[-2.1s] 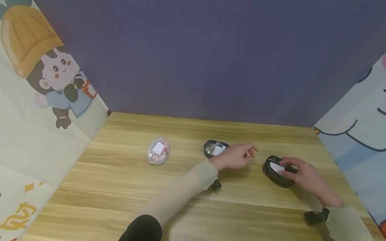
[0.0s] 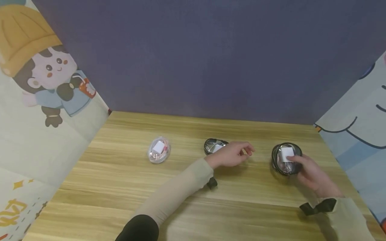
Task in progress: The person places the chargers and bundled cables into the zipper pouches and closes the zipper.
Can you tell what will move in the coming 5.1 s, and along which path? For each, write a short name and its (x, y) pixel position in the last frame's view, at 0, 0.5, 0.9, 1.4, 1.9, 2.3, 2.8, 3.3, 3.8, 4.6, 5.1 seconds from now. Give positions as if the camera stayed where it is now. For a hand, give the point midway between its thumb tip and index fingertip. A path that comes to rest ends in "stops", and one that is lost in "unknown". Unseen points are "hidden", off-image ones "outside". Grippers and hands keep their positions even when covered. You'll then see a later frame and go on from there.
large clear zipper pouch with black trim: hidden hidden hidden (275, 155) (273, 168) (265, 174) (260, 174) (255, 162) (253, 153) (252, 155) (251, 156)
left hand: (255, 155) (254, 159) (253, 165) (253, 164) (252, 167) (247, 167) (244, 165) (240, 159) (238, 153) (232, 153) (231, 153)

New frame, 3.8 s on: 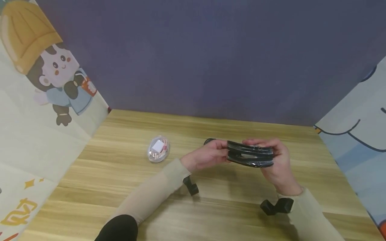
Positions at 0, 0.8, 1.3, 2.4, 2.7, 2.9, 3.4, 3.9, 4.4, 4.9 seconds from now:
large clear zipper pouch with black trim: (250, 154) (249, 156) (248, 156) (245, 153) (244, 152) (243, 151) (243, 150) (241, 151) (244, 153) (244, 153)
left hand: (236, 153) (230, 153) (229, 154) (228, 149) (225, 147) (224, 146) (225, 146) (224, 146) (223, 150) (223, 151)
right hand: (260, 153) (258, 157) (256, 159) (255, 161) (253, 157) (251, 155) (249, 154) (247, 155) (250, 155) (250, 156)

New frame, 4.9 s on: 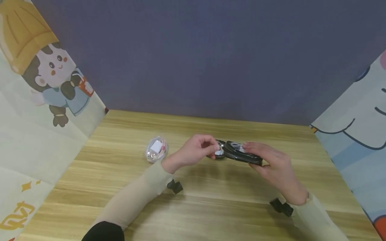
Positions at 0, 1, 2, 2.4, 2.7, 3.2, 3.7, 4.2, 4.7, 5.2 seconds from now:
left hand: (221, 151) (228, 154) (227, 153) (225, 152) (224, 151) (221, 154) (221, 154) (225, 155) (228, 157) (229, 157)
right hand: (248, 156) (249, 153) (250, 153) (257, 156) (259, 158) (254, 162) (252, 162) (252, 160) (248, 158) (245, 156)

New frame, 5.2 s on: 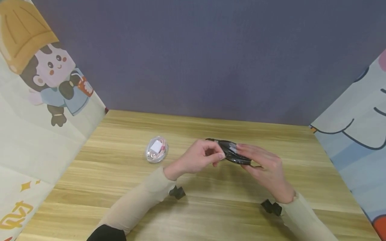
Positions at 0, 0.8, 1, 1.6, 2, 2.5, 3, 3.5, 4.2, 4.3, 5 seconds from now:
left hand: (225, 159) (221, 157) (221, 155) (219, 154) (220, 155) (220, 155) (221, 155) (222, 156) (222, 155) stops

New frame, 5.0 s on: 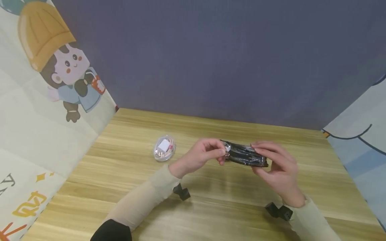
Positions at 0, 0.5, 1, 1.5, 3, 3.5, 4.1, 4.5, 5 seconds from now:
left hand: (227, 155) (228, 155) (232, 156) (234, 157) (229, 155) (231, 155) (235, 159) (238, 161) (235, 158)

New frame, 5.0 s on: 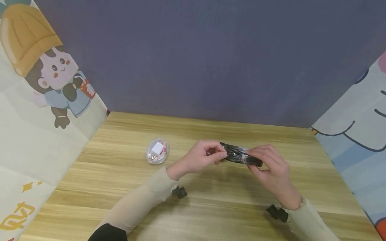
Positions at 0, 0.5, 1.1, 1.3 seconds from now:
large clear zipper pouch with black trim: (243, 155) (249, 155) (256, 157) hidden
left hand: (228, 158) (221, 155) (205, 153) unknown
right hand: (251, 156) (257, 154) (264, 152) unknown

